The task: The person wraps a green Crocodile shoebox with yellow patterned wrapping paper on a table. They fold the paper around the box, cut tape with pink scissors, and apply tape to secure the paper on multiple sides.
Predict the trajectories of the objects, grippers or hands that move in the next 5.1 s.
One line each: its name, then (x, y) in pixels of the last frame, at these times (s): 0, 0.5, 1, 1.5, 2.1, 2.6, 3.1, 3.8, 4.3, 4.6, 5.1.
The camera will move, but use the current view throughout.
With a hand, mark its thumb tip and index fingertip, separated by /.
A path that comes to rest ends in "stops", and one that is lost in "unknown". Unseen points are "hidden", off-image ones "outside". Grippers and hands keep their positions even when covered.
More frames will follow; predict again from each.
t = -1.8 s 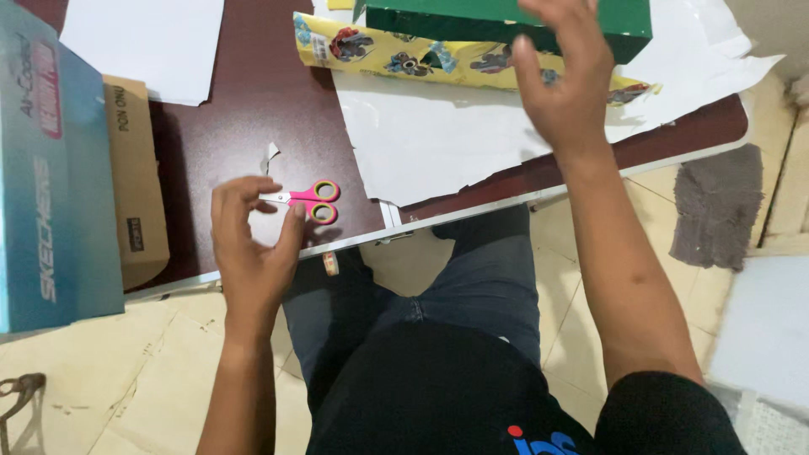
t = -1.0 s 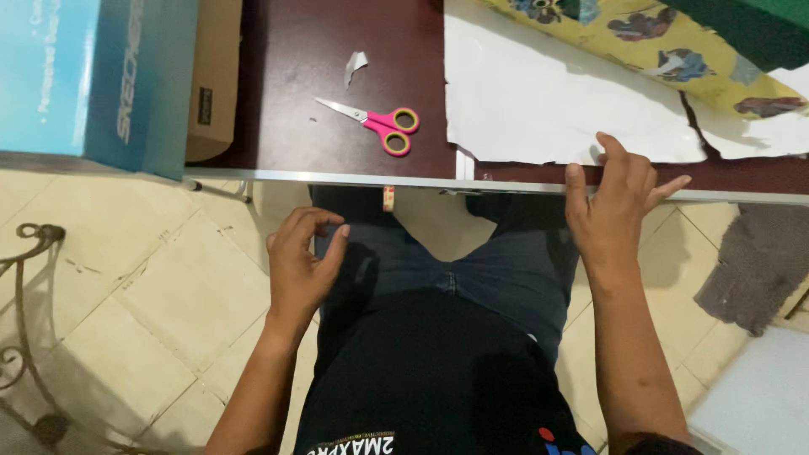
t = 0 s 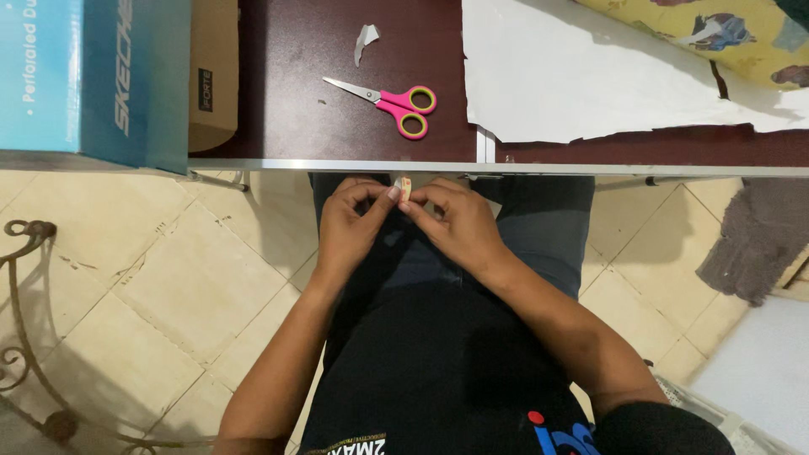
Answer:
pink scissors: (389, 104) (389, 104) (384, 108) (388, 112) (480, 204) (470, 193) (454, 196) (451, 139) (433, 107) stops
small roll of clear tape: (404, 191) (403, 199) (399, 207) (397, 207) (398, 203) (401, 205) (401, 207) (386, 217) (373, 204) stops
left hand: (394, 193)/(394, 191) (396, 189)/(401, 186) (397, 192)/(401, 195) (393, 191)/(398, 195) (395, 187)/(404, 189) (396, 189)/(407, 192) (398, 190)/(409, 192) (383, 201)/(393, 199) (371, 187)/(379, 184) (369, 184)/(380, 183) (374, 191)/(382, 185)
right hand: (403, 208)/(410, 199) (401, 213)/(406, 207) (405, 130)/(411, 118) (403, 127)/(417, 106) (512, 214)/(504, 226) (491, 210)/(522, 218) (472, 210)/(499, 217) (488, 160)/(500, 153) (465, 112)/(473, 94) (390, 154)/(395, 141) (379, 189)/(383, 173)

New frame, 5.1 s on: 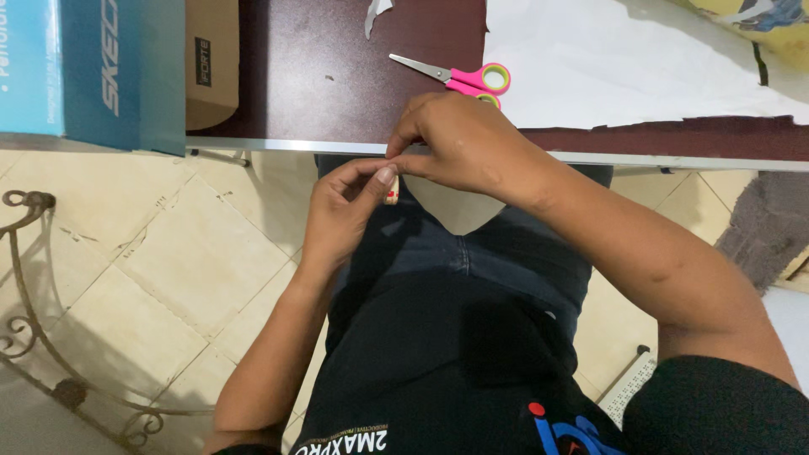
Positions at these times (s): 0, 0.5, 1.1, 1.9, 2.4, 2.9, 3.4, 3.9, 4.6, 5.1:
small roll of clear tape: (392, 191) (398, 196) (393, 183) (400, 181) (391, 180) (391, 178) (395, 173) (394, 164) stops
piece of clear tape: hidden hidden hidden hidden hidden hidden hidden hidden (460, 156) (599, 174)
left hand: (389, 172)/(397, 166) (396, 180)/(402, 174) (401, 187)/(400, 162) (403, 191)/(399, 158) (392, 177)/(388, 150) (387, 159)/(394, 176) (386, 157)/(391, 172) (346, 165)/(362, 173) (412, 203)/(410, 192) (592, 168)/(584, 174)
right hand: (396, 170)/(400, 153) (399, 149)/(406, 141) (398, 171)/(412, 154) (391, 169)/(407, 163) (386, 158)/(399, 151) (393, 145)/(403, 130) (402, 123)/(417, 90) (417, 160)/(418, 139) (452, 171)/(480, 152) (601, 187)/(612, 185)

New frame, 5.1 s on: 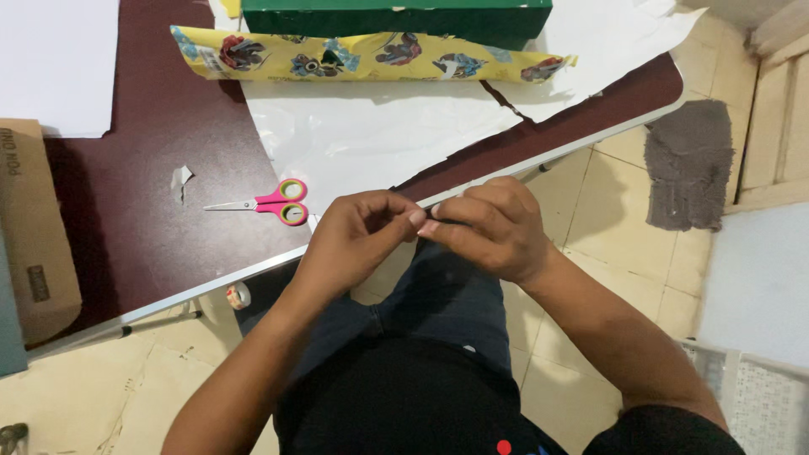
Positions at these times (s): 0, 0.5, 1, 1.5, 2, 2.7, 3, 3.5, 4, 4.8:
green Crocodile shoebox: (396, 18) (396, 18) outside outside outside outside outside outside stops
yellow patterned wrapping paper: (377, 59) (377, 59) (324, 44) (337, 37) (354, 38) (360, 35) stops
piece of clear tape: (422, 220) (429, 164) (450, 49) (450, 37) (469, 40) (470, 30) (472, 30) hidden hidden hidden
left hand: (417, 216)/(422, 219) (425, 159)/(420, 162) (446, 64)/(442, 42) (448, 58)/(447, 19) (460, 45)/(461, 40) (457, 34)/(462, 33) (461, 38)/(462, 33) (462, 28)/(462, 28) (456, 26)/(466, 22) (466, 21)/outside
right hand: (424, 232)/(425, 230) (456, 171)/(470, 139) (483, 95)/outside (491, 60)/(491, 3) (495, 54)/(497, 2) (497, 45)/outside (494, 42)/(498, 1) (494, 38)/(500, 1) (495, 33)/(501, 2) (497, 31)/outside

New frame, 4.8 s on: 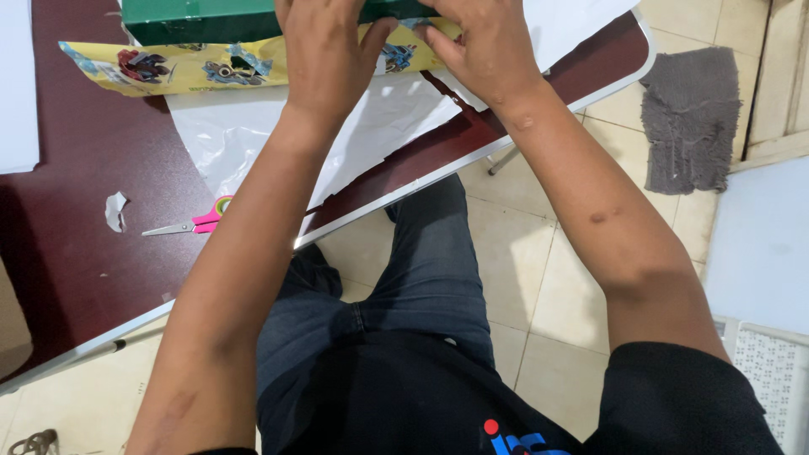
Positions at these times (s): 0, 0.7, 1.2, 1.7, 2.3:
green Crocodile shoebox: (278, 15) (299, 10) outside (302, 9) (288, 43)
yellow patterned wrapping paper: (265, 64) (296, 71) (314, 79) (310, 90) (281, 131)
left hand: (388, 25)/outside (107, 32)/(109, 13) (293, 104)/(303, 98) (276, 64)/(292, 83) (234, 27)/(205, 40)
right hand: (423, 30)/outside (414, 55)/outside outside (434, 26)/(426, 3) (353, 137)/(339, 89)

